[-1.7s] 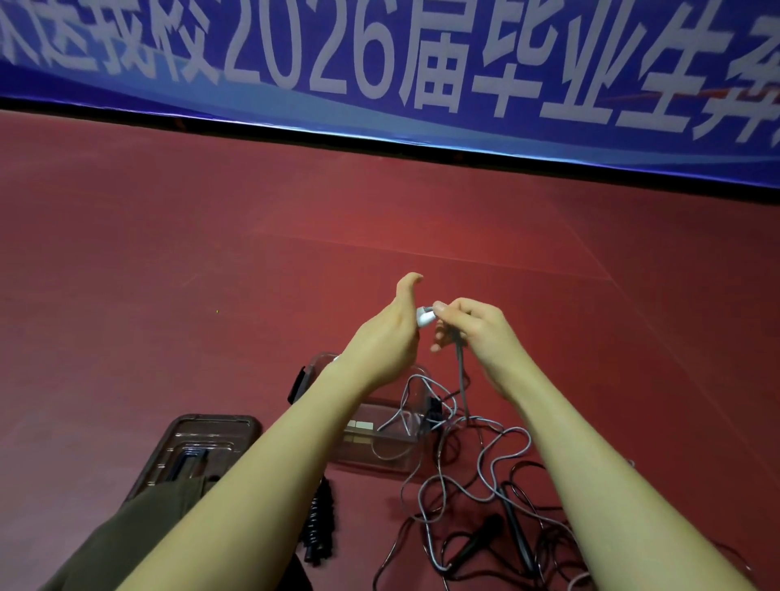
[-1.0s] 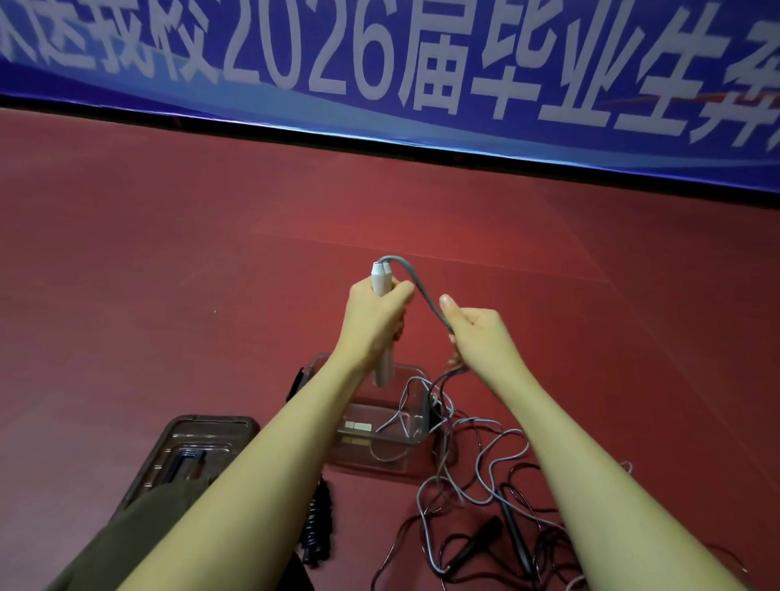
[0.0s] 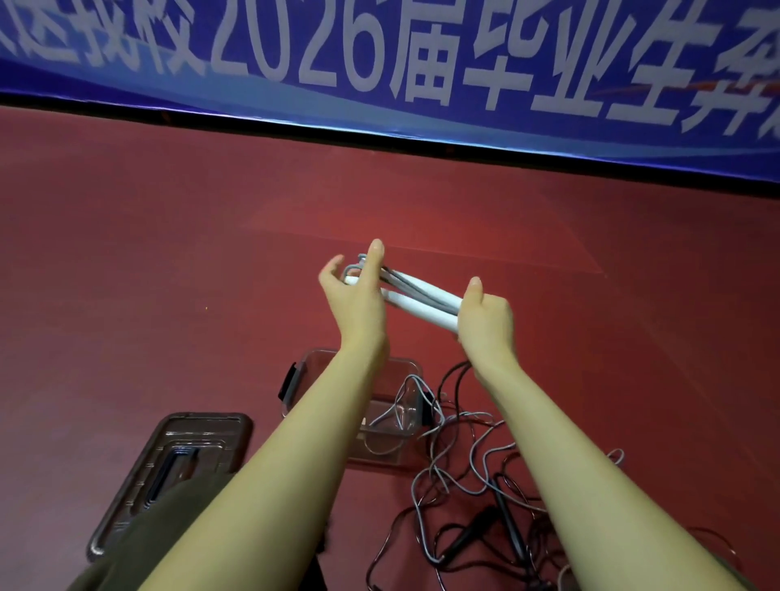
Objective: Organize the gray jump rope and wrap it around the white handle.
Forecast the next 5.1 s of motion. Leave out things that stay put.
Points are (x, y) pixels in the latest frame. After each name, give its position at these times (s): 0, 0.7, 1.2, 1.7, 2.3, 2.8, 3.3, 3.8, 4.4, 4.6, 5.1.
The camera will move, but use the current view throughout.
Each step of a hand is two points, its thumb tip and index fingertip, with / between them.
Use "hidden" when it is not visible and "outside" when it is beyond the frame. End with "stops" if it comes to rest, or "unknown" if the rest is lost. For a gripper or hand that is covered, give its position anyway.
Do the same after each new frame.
gray jump rope with white handles: (412, 296) (417, 331) (394, 337) (382, 295) (415, 358) (412, 297) (399, 336) (416, 365) (401, 290) (393, 307) (421, 357)
left hand: (377, 246)/(358, 254) (376, 361)/(376, 340) (374, 328)/(363, 320) (358, 297)/(350, 300) (392, 350)/(383, 344) (391, 301)/(380, 300) (372, 329)/(370, 327) (382, 357)/(382, 351) (370, 301)/(371, 300) (355, 315)/(358, 312) (393, 347)/(391, 343)
right hand: (477, 273)/(460, 309) (450, 286)/(462, 330) (458, 318)/(433, 307) (429, 324)/(434, 341) (443, 305)/(448, 300) (421, 339)/(441, 347) (435, 316)/(413, 308) (438, 317)/(457, 322) (411, 338)/(437, 351) (425, 333)/(436, 344) (441, 307)/(445, 311)

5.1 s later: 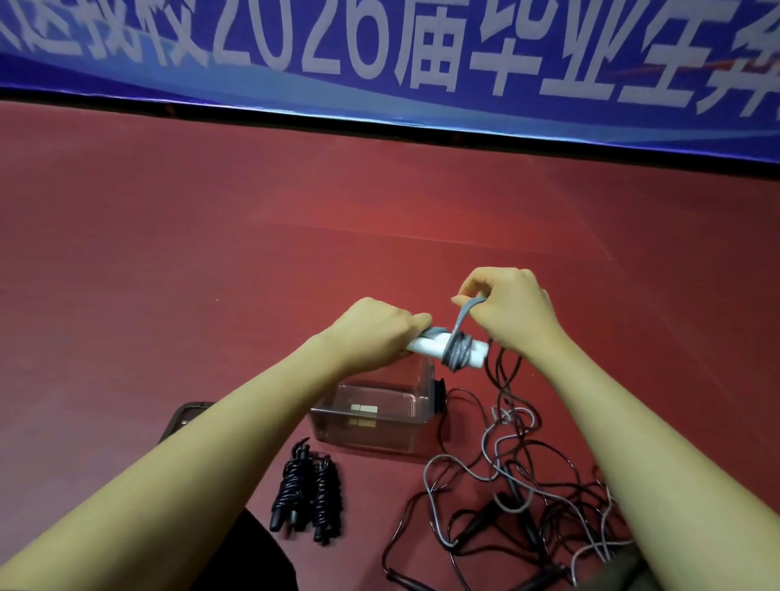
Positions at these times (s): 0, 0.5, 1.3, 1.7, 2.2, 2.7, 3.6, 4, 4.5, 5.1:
gray jump rope with white handles: (436, 345) (442, 275) (428, 351) (450, 354) (437, 272) (417, 307) (417, 279) (411, 274) (415, 256) (417, 267)
left hand: (408, 335)/(406, 331) (424, 279)/(413, 278) (397, 332)/(398, 332) (425, 343)/(418, 337) (422, 288)/(408, 288) (381, 323)/(383, 314) (418, 288)/(407, 242) (398, 282)/(398, 240) (402, 266)/(403, 220) (399, 277)/(403, 230)
right hand: (456, 295)/(460, 298) (445, 312)/(453, 321) (451, 309)/(438, 306) (466, 311)/(441, 303) (459, 314)/(447, 316) (448, 344)/(457, 345) (442, 296)/(445, 317) (450, 273)/(481, 304) (467, 317)/(478, 311) (409, 326)/(418, 326)

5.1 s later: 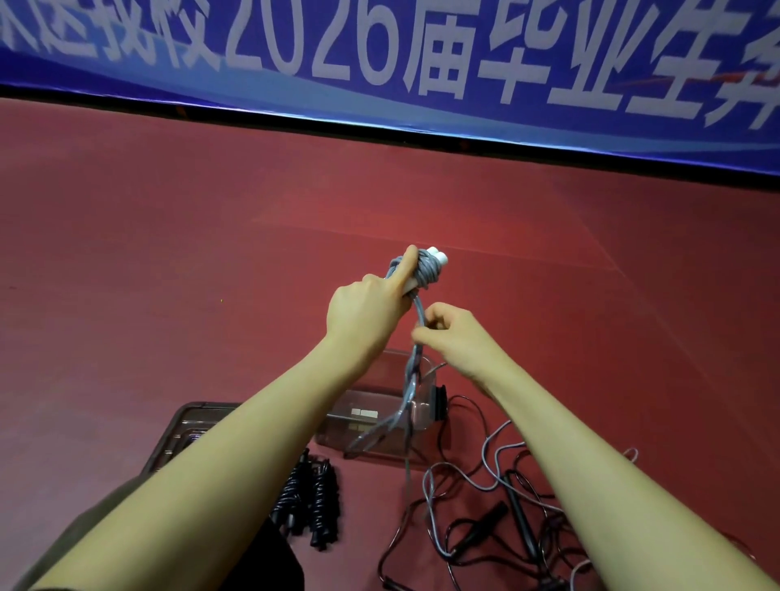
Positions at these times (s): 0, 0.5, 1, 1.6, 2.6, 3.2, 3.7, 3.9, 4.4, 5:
gray jump rope with white handles: (420, 273) (418, 296) (433, 352) (453, 303) (414, 329) (409, 286) (410, 285) (408, 292) (387, 280) (396, 278)
left hand: (403, 282)/(407, 237) (396, 306)/(407, 266) (411, 364)/(399, 336) (439, 299)/(422, 296) (415, 350)/(400, 301) (396, 302)/(386, 278) (382, 297)/(385, 271) (380, 302)/(384, 278) (367, 294)/(364, 265) (366, 294)/(371, 263)
right hand: (411, 332)/(419, 333) (440, 363)/(453, 365) (465, 312)/(465, 315) (456, 329)/(455, 335) (421, 323)/(430, 327) (449, 306)/(449, 304) (434, 320)/(439, 322) (424, 332)/(434, 335) (493, 356)/(488, 345) (417, 352)/(418, 347)

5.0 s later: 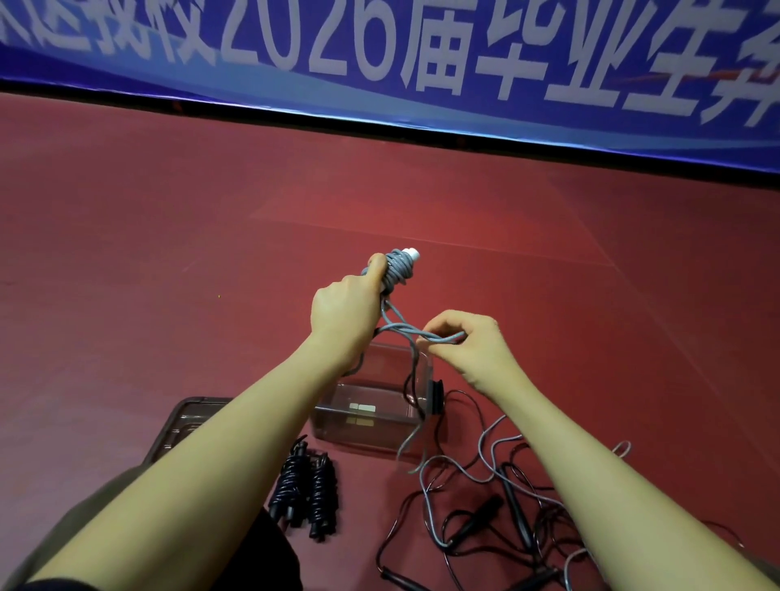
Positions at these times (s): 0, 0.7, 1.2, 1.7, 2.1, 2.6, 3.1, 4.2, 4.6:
gray jump rope with white handles: (394, 272) (384, 265) (374, 270) (389, 277) (409, 275) (390, 309) (418, 367) (382, 307) (396, 340)
left hand: (364, 288)/(369, 257) (365, 282)/(361, 258) (358, 286)/(351, 263) (363, 289)/(363, 263) (378, 289)/(381, 260) (367, 316)/(365, 291) (394, 345)/(385, 345) (351, 319)/(345, 298) (359, 329)/(357, 330)
right hand: (415, 345)/(416, 340) (429, 313)/(428, 306) (432, 323)/(463, 337) (447, 336)/(407, 315) (393, 338)/(402, 342) (436, 348)/(432, 345) (433, 302)/(438, 307) (420, 350)/(426, 353) (421, 324)/(413, 316)

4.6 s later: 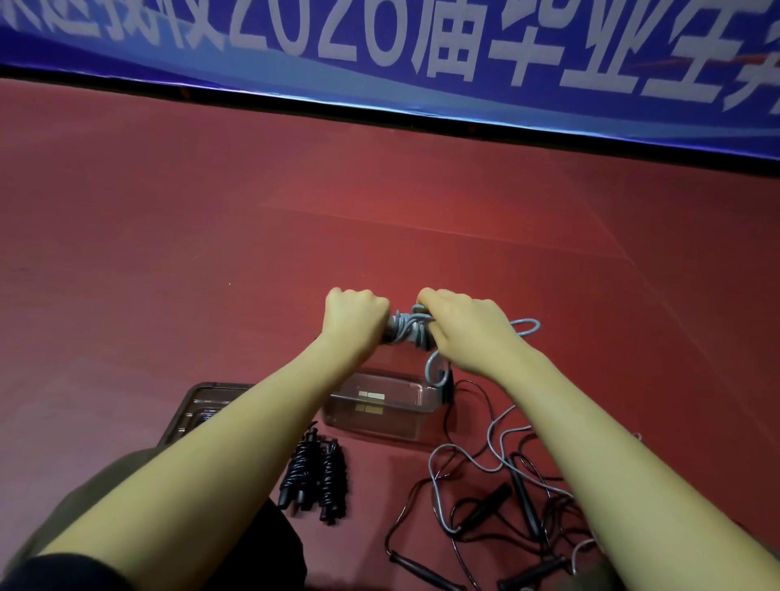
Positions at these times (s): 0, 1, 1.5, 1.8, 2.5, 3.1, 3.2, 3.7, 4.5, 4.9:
gray jump rope with white handles: (408, 328) (450, 352) (407, 256) (403, 263) (413, 266) (442, 307) (445, 314) (438, 342) (434, 341) (446, 345)
left hand: (371, 317)/(369, 318) (434, 335)/(407, 331) (401, 289)/(398, 250) (396, 294)/(391, 270) (401, 296)/(395, 281) (428, 315)/(436, 275) (419, 315)/(439, 279) (408, 328)/(439, 306) (409, 324)/(427, 309) (412, 321)/(440, 308)
right hand: (435, 312)/(427, 304) (437, 286)/(442, 287) (430, 292)/(438, 297) (424, 295)/(433, 310) (447, 303)/(451, 327) (470, 300)/(456, 291) (443, 273)/(451, 288) (441, 288)/(448, 280) (442, 284)/(447, 293) (453, 264)/(460, 280)

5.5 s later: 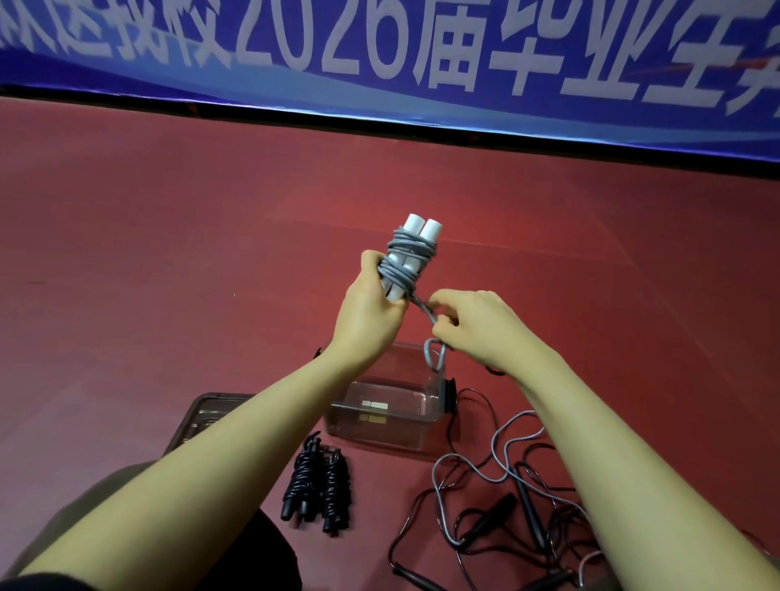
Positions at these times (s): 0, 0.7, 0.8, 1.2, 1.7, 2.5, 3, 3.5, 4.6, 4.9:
gray jump rope with white handles: (405, 261) (395, 295) (398, 304) (422, 344) (423, 374) (427, 267) (404, 305) (413, 337) (394, 281) (385, 274)
left hand: (399, 288)/(392, 273) (363, 311)/(361, 299) (360, 314)/(362, 303) (408, 336)/(396, 327) (371, 371)/(377, 363) (409, 295)/(398, 264) (369, 314)/(366, 309) (392, 322)/(390, 313) (382, 302)/(376, 274) (373, 294)/(365, 275)
right hand: (443, 311)/(425, 306) (417, 344)/(435, 357) (409, 349)/(434, 355) (421, 301)/(422, 310) (423, 313)/(429, 318) (437, 332)/(440, 327) (426, 341)/(430, 344) (416, 329)/(423, 321) (445, 312)/(427, 306) (441, 308)/(441, 329)

